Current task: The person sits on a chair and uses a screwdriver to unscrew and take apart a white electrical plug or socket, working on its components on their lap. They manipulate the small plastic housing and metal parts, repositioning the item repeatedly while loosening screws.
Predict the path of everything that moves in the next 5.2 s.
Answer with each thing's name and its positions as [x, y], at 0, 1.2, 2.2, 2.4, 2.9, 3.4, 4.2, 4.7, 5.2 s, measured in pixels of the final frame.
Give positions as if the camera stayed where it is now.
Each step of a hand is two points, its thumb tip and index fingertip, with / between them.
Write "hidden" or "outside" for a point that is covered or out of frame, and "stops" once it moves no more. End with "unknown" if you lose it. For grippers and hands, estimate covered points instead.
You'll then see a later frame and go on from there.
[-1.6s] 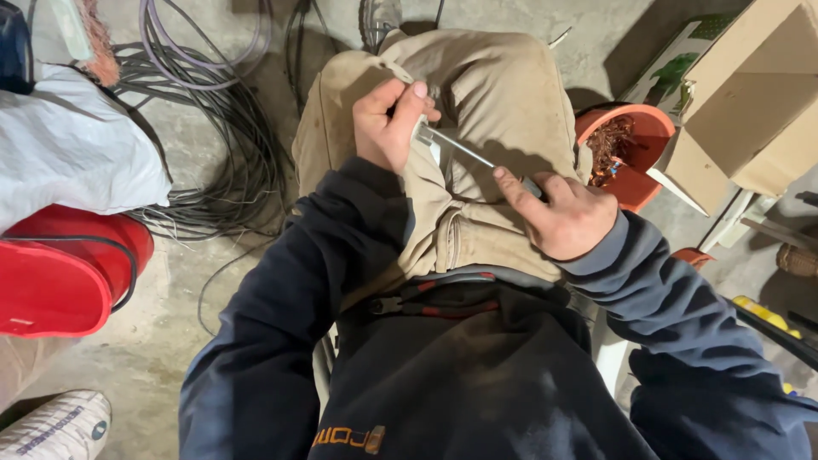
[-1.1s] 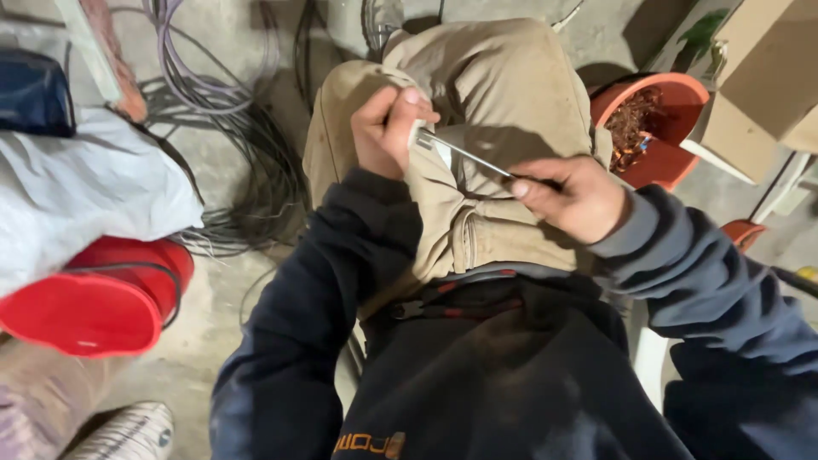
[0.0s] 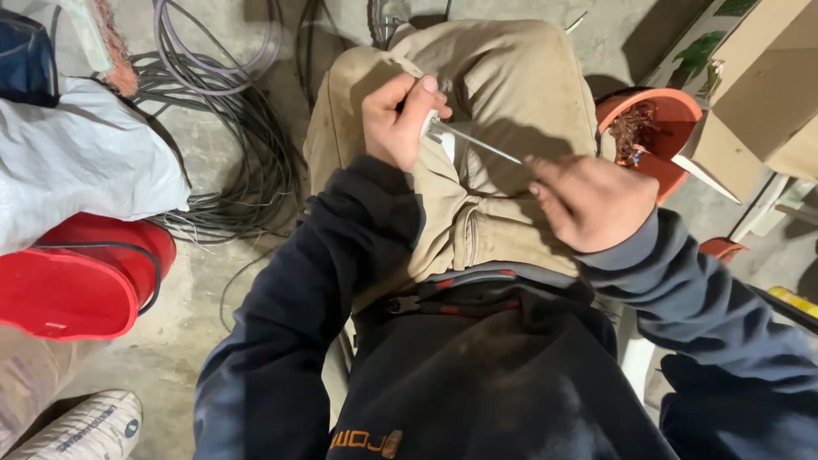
screwdriver with grey and orange handle: [529, 166] [522, 178] [527, 162] [528, 181] [515, 171] [540, 189] [526, 195] [529, 189] [529, 167]
right hand: [545, 191]/[536, 158] [536, 186]/[524, 171] [537, 191]/[528, 153] [546, 191]/[533, 162] [538, 198]/[521, 167] [575, 187]/[549, 175] [548, 186]/[522, 199] [532, 201]/[532, 179] [529, 175]/[545, 170]

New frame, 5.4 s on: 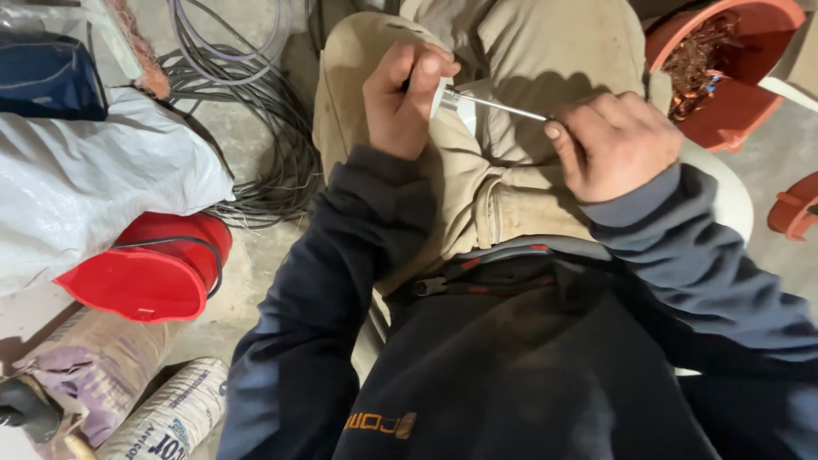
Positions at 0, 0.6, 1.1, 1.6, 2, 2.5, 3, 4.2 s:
screwdriver with grey and orange handle: [547, 120] [562, 235] [569, 255] [569, 255] [569, 255] hidden hidden [585, 262]
white plug housing: [442, 97] [480, 122] [568, 179] [515, 186] [538, 191] [486, 37] [504, 18] [520, 94]
short black wire piece: hidden [495, 157] [595, 177] [578, 162] [576, 149] outside hidden hidden
left hand: [438, 63]/[442, 69] [480, 102]/[491, 97] [573, 169]/[591, 155] [537, 156]/[541, 173] [570, 151]/[568, 157] [471, 4]/outside [516, 14]/[519, 15] [513, 142]/[533, 18]
right hand: [549, 124]/[568, 123] [575, 229]/[571, 223] [601, 181]/[615, 173] [599, 168]/[615, 162] [588, 156]/[592, 138] outside outside [621, 266]/[627, 239]

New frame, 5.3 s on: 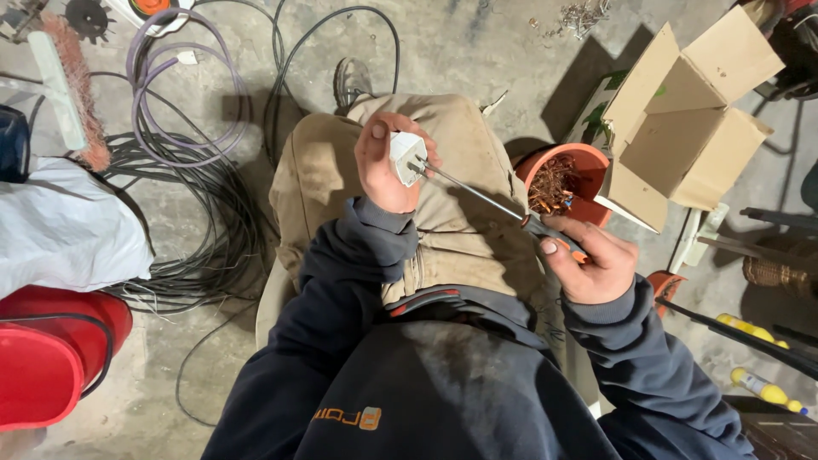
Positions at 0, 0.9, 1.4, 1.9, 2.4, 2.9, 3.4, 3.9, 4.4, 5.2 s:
screwdriver with grey and orange handle: [518, 217] [524, 214] [533, 208] [533, 215] [530, 211] [530, 220] [530, 226] [537, 225] [530, 217] [523, 216]
white plug housing: [408, 156] [420, 163] [430, 167] [428, 166] [430, 168] [434, 170] [436, 174] [440, 175] [435, 172] [417, 170]
left hand: [373, 127]/[407, 129] [403, 141]/[418, 141] [411, 144]/[426, 145] [411, 145]/[425, 145] [414, 145]/[428, 146] [418, 145]/[431, 147] [420, 149]/[435, 150] [425, 153]/[441, 155] [418, 151]/[434, 152] [397, 145]/[409, 144]
right hand: [548, 240]/[554, 221] [550, 234]/[538, 205] [560, 220]/[547, 200] [551, 239]/[545, 210] [560, 228]/[546, 200] [542, 239]/[539, 221] [549, 227]/[533, 235] [557, 237]/[551, 220] [549, 235]/[547, 211] [539, 239]/[536, 210]

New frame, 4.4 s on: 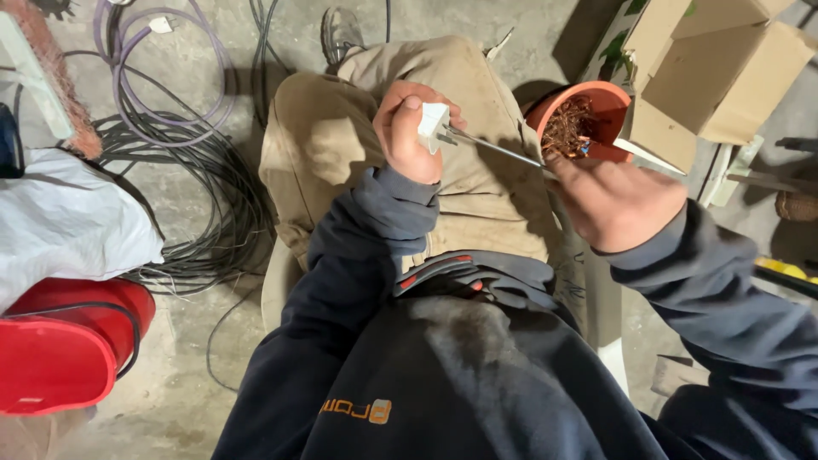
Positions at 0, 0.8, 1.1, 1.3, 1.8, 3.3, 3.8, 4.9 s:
screwdriver with grey and orange handle: [543, 167] [535, 167] [534, 169] [539, 156] [527, 135] [444, 46] [470, 58] [534, 196]
white plug housing: [433, 125] [413, 125] [410, 122] [410, 118] [402, 109] [415, 21] [425, 23] [368, 234]
grey plug insert with metal terminals: hidden hidden hidden hidden hidden hidden [455, 61] [518, 210]
left hand: [411, 103]/[430, 102] [388, 99]/[401, 95] [385, 98]/[401, 94] [382, 95]/[399, 93] [371, 87]/[390, 79] outside/[409, 13] [434, 23]/[426, 15] [388, 259]/[380, 206]
right hand: [566, 186]/[563, 159] [554, 191]/[549, 159] [563, 185]/[551, 193] [560, 182]/[560, 151] [547, 145]/[556, 139] [441, 43]/[442, 32] [453, 46]/[456, 51] [527, 211]/[536, 206]

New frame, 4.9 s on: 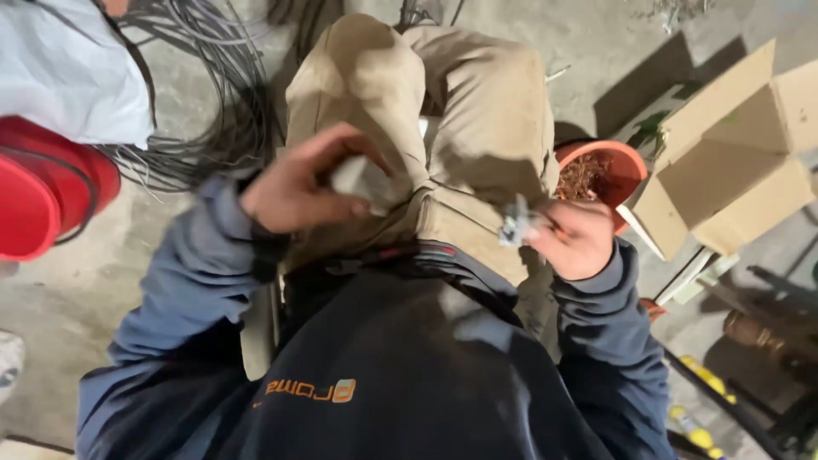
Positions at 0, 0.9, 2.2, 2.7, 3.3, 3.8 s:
screwdriver with grey and orange handle: [534, 220] [587, 223] [503, 191] [537, 64] [533, 67] [508, 154]
white plug housing: [366, 184] [448, 243] [472, 186] [502, 59] hidden hidden
grey plug insert with metal terminals: [514, 226] [532, 235] [440, 154] [446, 25] [455, 47] [445, 145]
left hand: [375, 218]/[389, 162] [444, 265]/[467, 228] [432, 204]/[447, 145] [450, 20]/[445, 22] [464, 63]/[469, 47] [432, 163]/[444, 125]
right hand: [523, 230]/[532, 230] [541, 246]/[533, 257] [490, 207]/[505, 165] [519, 77]/[513, 77] [518, 68]/[522, 66] [468, 173]/[465, 130]

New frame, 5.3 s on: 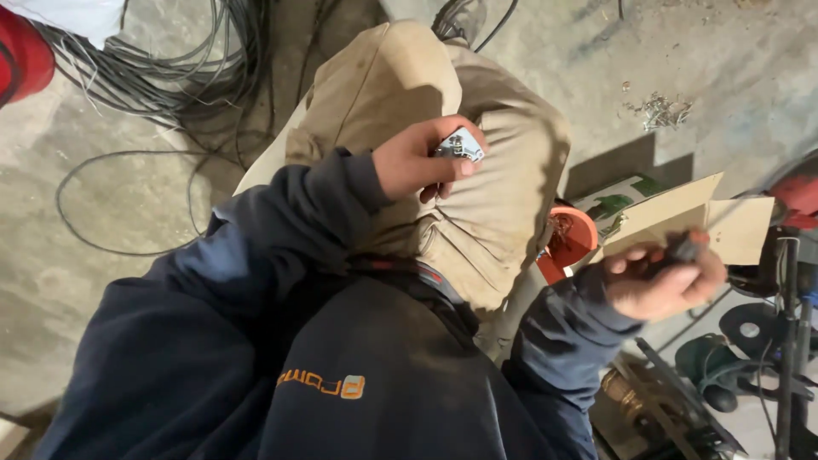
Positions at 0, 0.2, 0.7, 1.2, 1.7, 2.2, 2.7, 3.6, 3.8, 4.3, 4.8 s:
screwdriver with grey and orange handle: [700, 233] [572, 194] [556, 210] [557, 208] [557, 210] [549, 214] [550, 210] [606, 214] [588, 227] [551, 213] [552, 212]
grey plug insert with metal terminals: [460, 147] [460, 149] [458, 156] [458, 159] [457, 161] [449, 150] [449, 153] [455, 179] [454, 202] [448, 211] [449, 211]
left hand: [469, 170]/[481, 153] [463, 178]/[488, 148] [466, 183]/[483, 162] [468, 188]/[486, 170] [467, 189]/[485, 171] [457, 176]/[474, 164] [457, 179]/[476, 163] [458, 202]/[470, 170] [449, 222]/[468, 195] [445, 231]/[462, 221] [446, 229]/[462, 219]
right hand: [667, 258]/[677, 239] [612, 236]/[614, 219] [624, 238]/[622, 218] [626, 233]/[620, 211] [628, 232]/[621, 215] [602, 255]/[629, 228] [602, 242]/[624, 214] [663, 246]/[684, 216] [665, 250]/[658, 219] [629, 212]/[619, 188] [632, 211]/[621, 187]

